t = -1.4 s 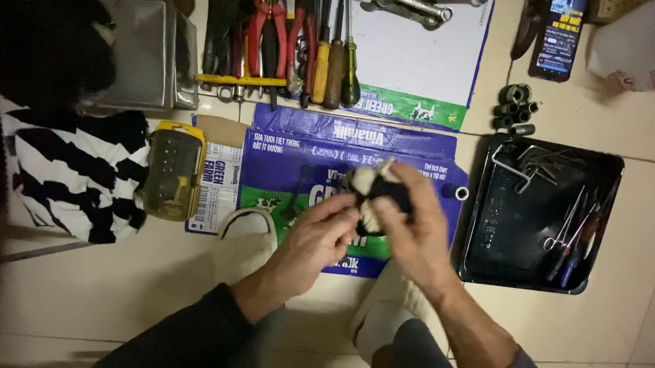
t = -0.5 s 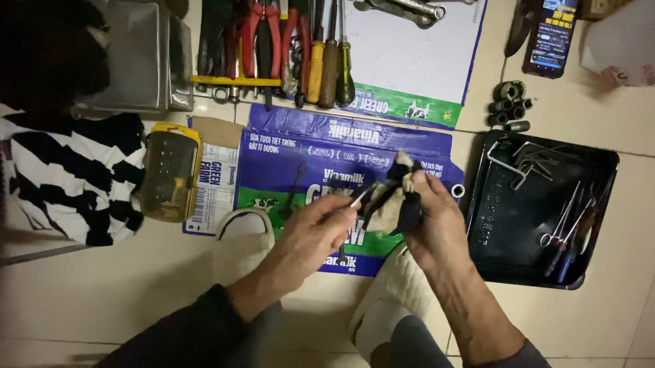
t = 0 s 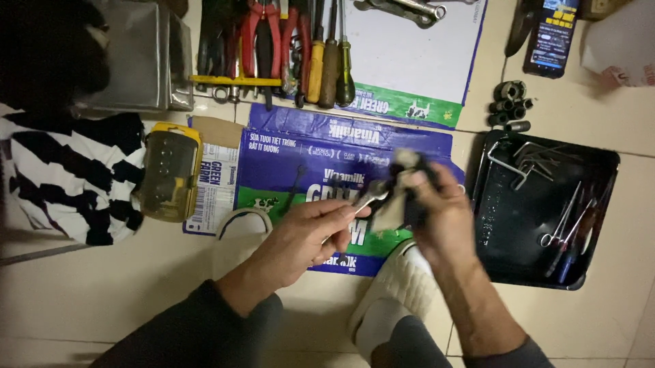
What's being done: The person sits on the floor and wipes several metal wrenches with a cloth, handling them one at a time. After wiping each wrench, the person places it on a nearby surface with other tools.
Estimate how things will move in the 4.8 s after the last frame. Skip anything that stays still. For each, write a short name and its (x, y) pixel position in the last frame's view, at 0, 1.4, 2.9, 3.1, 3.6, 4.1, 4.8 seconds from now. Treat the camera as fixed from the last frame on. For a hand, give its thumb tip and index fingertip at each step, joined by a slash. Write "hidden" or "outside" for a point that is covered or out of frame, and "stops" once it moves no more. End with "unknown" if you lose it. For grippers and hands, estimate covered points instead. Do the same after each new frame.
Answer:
black and cream striped cloth: (403, 192) (366, 194) (383, 176) stops
shiny combination wrench: (360, 208) (342, 201) (370, 107) outside outside outside hidden
left hand: (350, 210)/(367, 214) (340, 206)/(357, 208) (323, 200)/(329, 210) (321, 229)/(322, 237) (313, 226)/(314, 231) (313, 234)/(311, 234) (291, 215)/(280, 203)
right hand: (414, 173)/(415, 158) (360, 214)/(356, 194) (404, 122)/(385, 111) (425, 21)/(416, 24) outside (369, 167)/(363, 144) (331, 246)/(354, 235)

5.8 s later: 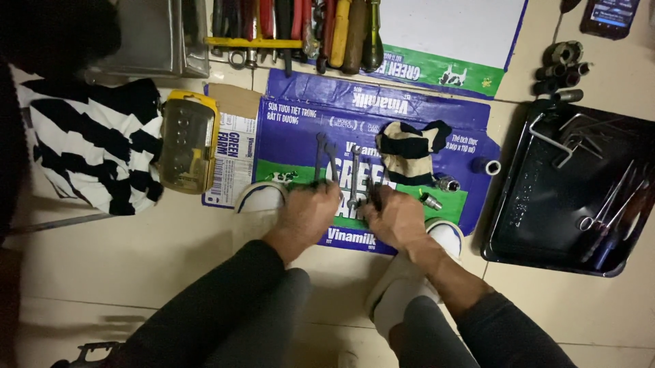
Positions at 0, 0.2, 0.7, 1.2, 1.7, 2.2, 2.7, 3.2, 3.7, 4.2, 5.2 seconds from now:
black and cream striped cloth: (411, 151) (411, 151) (407, 143) (426, 158) (369, 193) (409, 194) (412, 209) (420, 202) (419, 201) (422, 195) (406, 184)
dark open-end wrench: (318, 158) (318, 158) (318, 158) (318, 158) (318, 158) (318, 158) (318, 158) (318, 158) (318, 158) (319, 162) (356, 176)
small silver wrench: (354, 178) (354, 178) (354, 178) (357, 176) (358, 179) (358, 184) (345, 166) (349, 161) stops
dark slim wrench: (368, 186) (376, 153) stops
dark gray open-end wrench: (380, 184) (376, 170) (369, 185) stops
left hand: (328, 201)/(330, 196) (333, 187)/(323, 177) (365, 207)/(348, 202) (342, 210)/(333, 192) (368, 204)/(372, 204) (349, 214)/(347, 203) (345, 196)/(338, 191) (328, 188)/(306, 177) (325, 191)/(313, 187) (325, 195)/(311, 189) (364, 198)/(361, 192)
right hand: (367, 209)/(380, 207) (371, 195)/(373, 194) (398, 170)/(412, 130) (432, 147)/(438, 135) (375, 194)/(370, 170) (411, 186)/(417, 164) (415, 196)/(415, 180) (432, 197)/(432, 172) (431, 199)/(425, 170) (429, 197)/(436, 163) (396, 208)/(432, 144)

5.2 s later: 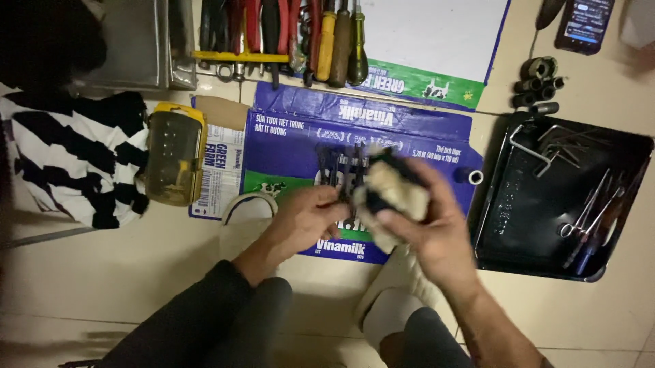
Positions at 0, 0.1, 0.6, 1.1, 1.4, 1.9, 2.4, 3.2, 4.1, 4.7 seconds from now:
black and cream striped cloth: (389, 194) (354, 202) (388, 165) (394, 191) (403, 233) (383, 201) (403, 185) (423, 205) (370, 209) (382, 231)
dark open-end wrench: (341, 186) (344, 189) (360, 205) (363, 222) (365, 234) (361, 214) (377, 208) (378, 212) (376, 200) (374, 191)
left hand: (350, 208)/(346, 202) (347, 215)/(357, 212) (356, 217)/(362, 210) (360, 219)/(372, 220) (351, 238)/(341, 256) (369, 221)/(369, 230) (368, 216)/(381, 201) (359, 214)/(368, 207) (350, 202)/(356, 209) (375, 212)/(377, 201)
right hand: (379, 218)/(413, 155) (362, 220)/(358, 185) (413, 180)/(401, 156) (389, 191)/(395, 175) (388, 227)/(387, 225) (390, 216)/(374, 187) (404, 186)/(407, 160) (408, 197)/(419, 182) (382, 220)/(370, 203) (366, 220)/(371, 212)

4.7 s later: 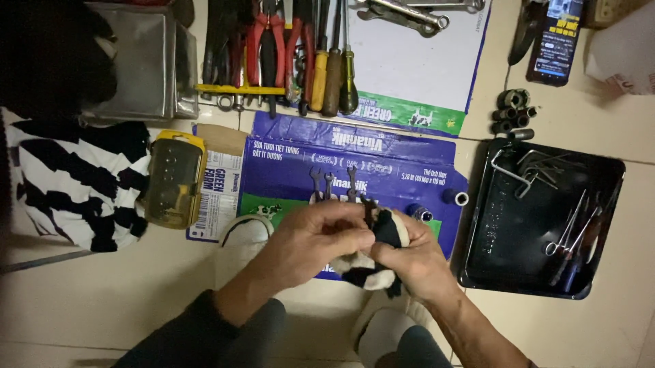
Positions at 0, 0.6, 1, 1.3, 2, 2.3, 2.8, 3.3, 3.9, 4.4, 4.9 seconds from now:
black and cream striped cloth: (377, 254) (400, 220) (419, 234) (448, 202) (386, 205) (387, 208) (417, 205) (416, 240) (436, 118) (435, 37) (444, 258)
dark open-end wrench: (368, 217) (367, 230) (366, 238) (382, 225) (363, 224) (360, 225) (374, 209) (367, 207) (403, 64) outside outside
left hand: (370, 236)/(372, 225) (366, 224)/(375, 217) (355, 254)/(361, 254) (371, 239)/(383, 246) (359, 233)/(366, 223) (351, 238)/(355, 248) (358, 224)/(358, 250) (344, 219)/(351, 220) (327, 217)/(329, 209) (326, 243)/(327, 241) (324, 233)/(306, 233)
right hand: (361, 243)/(366, 235) (366, 233)/(379, 205) (400, 227)/(406, 221) (435, 183)/(447, 180) (394, 217)/(394, 203) (393, 216)/(392, 201) (410, 214)/(416, 181) (390, 218)/(389, 177) (442, 73)/(432, 73) outside (429, 210)/(423, 201)

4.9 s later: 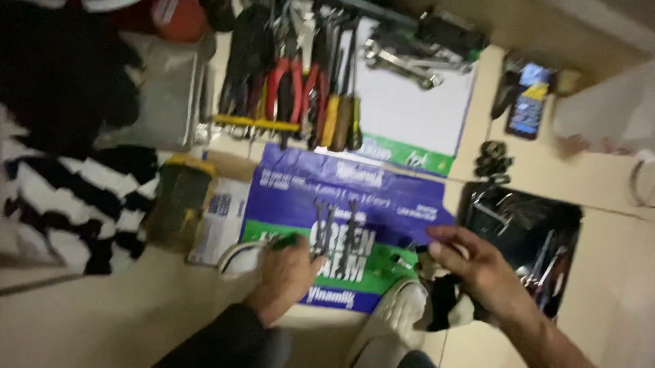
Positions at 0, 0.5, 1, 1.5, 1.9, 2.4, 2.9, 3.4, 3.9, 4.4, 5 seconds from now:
black and cream striped cloth: (442, 291) (379, 312) (357, 314) (364, 304) (367, 303) (381, 307) (393, 298) (364, 264) (388, 255) (385, 265) (409, 269)
dark gray open-end wrench: (348, 248) (348, 248) (348, 248) (348, 248) (348, 248) (347, 245) (352, 246) (351, 264) (363, 271) (366, 274) (377, 269)
left hand: (324, 260)/(306, 260) (328, 261)/(308, 258) (322, 249)/(306, 252) (321, 245)/(306, 249) (345, 264)/(328, 259) (343, 270)/(331, 267) (342, 263)/(342, 254) (343, 270)/(344, 257) (355, 276)/(359, 268) (358, 279)/(357, 264) (360, 282)/(371, 264)
right hand: (430, 247)/(422, 236) (391, 308)/(390, 283) (346, 342)/(351, 295) (365, 310)/(365, 303) (364, 315)/(367, 307) (387, 307)/(384, 278) (385, 294)/(390, 262) (370, 270)/(364, 250) (379, 262)/(383, 247) (389, 262)/(393, 246) (408, 261)/(410, 242)

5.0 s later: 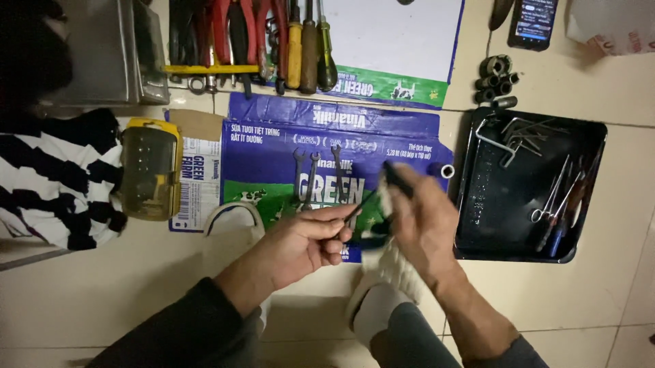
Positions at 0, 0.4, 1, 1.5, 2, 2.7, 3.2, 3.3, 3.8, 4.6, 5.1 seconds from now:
black and cream striped cloth: (389, 204) (394, 196) (357, 217) (406, 195) (371, 206) (369, 234) (369, 232) (388, 216) (361, 209) (396, 192) (367, 194)
dark gray open-end wrench: (356, 210) (353, 209) (361, 194) (361, 198) (349, 213) (334, 185) (327, 180) (327, 182) (345, 200) (361, 198) (352, 203)
left hand: (339, 225)/(353, 207) (333, 224)/(349, 206) (341, 214)/(355, 207) (337, 219)/(347, 206) (340, 218)/(350, 206) (349, 195)/(348, 175) (345, 188)/(346, 199) (339, 185)/(345, 194) (333, 180)/(342, 230) (340, 192)/(338, 242) (347, 208)/(363, 197)
right hand: (387, 197)/(387, 175) (389, 186)/(393, 166) (364, 218)/(364, 195) (401, 188)/(406, 166) (378, 210)/(376, 197) (376, 191)/(371, 204) (358, 232)/(371, 218) (370, 213)/(383, 189) (359, 194)/(363, 179) (410, 161)/(406, 151) (364, 204)/(370, 183)

